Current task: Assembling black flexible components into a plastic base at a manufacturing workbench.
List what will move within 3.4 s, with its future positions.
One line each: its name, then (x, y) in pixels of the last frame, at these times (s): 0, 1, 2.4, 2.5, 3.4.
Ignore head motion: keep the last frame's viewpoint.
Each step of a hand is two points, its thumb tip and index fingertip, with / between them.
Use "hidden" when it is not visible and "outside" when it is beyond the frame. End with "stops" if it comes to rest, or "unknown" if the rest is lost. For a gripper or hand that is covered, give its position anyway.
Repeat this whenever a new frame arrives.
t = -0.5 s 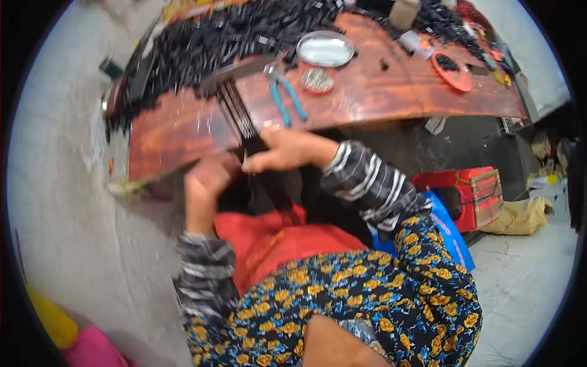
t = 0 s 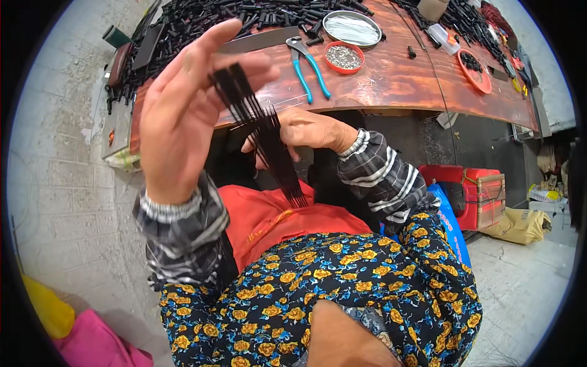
bundle of black umbrella ribs: (264, 136) (294, 212) (298, 205) (296, 201) (290, 205)
left hand: (184, 52)/(232, 32) (234, 120)/(248, 115) (196, 132)/(198, 119) (129, 173)/(143, 149) outside
right hand: (273, 145)/(258, 156) (258, 148)/(259, 162) (267, 138)/(264, 151) (267, 138)/(264, 153) (268, 143)/(267, 157)

